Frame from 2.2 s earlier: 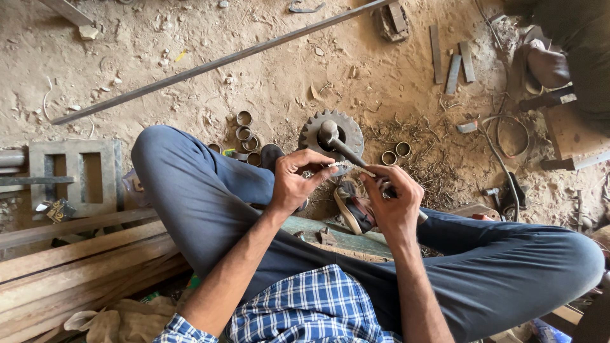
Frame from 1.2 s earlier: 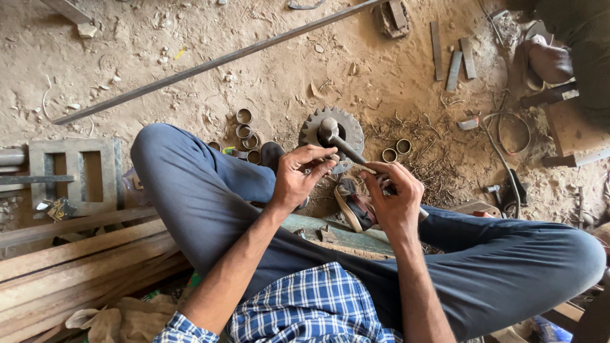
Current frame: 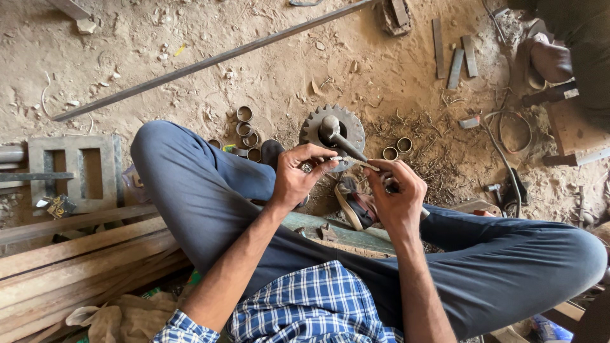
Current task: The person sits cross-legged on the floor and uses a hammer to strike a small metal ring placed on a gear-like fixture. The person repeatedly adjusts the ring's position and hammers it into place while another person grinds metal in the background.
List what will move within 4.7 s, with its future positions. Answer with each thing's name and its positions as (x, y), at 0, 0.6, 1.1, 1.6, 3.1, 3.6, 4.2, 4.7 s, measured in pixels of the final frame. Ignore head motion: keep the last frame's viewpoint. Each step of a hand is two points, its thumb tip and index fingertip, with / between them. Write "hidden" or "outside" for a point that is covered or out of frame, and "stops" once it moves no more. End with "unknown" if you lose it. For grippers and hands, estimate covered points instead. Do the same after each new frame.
small thin metal piece: (347, 159) (347, 159) (347, 159) (348, 159) (348, 171) (349, 172) (351, 177) (347, 171)
left hand: (335, 165)/(335, 156) (336, 165)/(335, 155) (337, 164)/(335, 154) (337, 165)/(337, 156) (345, 177)/(346, 167) (345, 178)/(346, 168) (346, 181)/(348, 171) (345, 175)/(344, 166)
right hand: (366, 172)/(371, 162) (366, 171)/(372, 161) (367, 171)/(372, 161) (366, 172)/(371, 161) (354, 179)/(358, 167) stops

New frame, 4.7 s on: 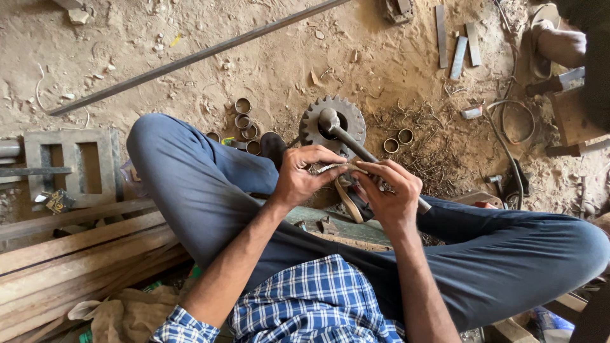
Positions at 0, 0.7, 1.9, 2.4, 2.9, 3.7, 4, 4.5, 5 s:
small thin metal piece: (347, 166) (355, 165) (334, 174) stops
left hand: (345, 170)/(344, 160) (347, 170)/(346, 159) (325, 181)/(330, 168) (324, 180)/(329, 168) (324, 180)/(328, 168) (333, 174)/(334, 165) (327, 180)/(330, 171) (325, 182)/(329, 172) (332, 181)/(335, 170)
right hand: (356, 174)/(360, 162) (369, 175)/(372, 162) (340, 185)/(343, 172) (340, 184)/(342, 173) (341, 184)/(343, 171) (343, 182)/(346, 169) (340, 186)/(341, 173) (342, 186)/(340, 175) (344, 184)/(346, 171)

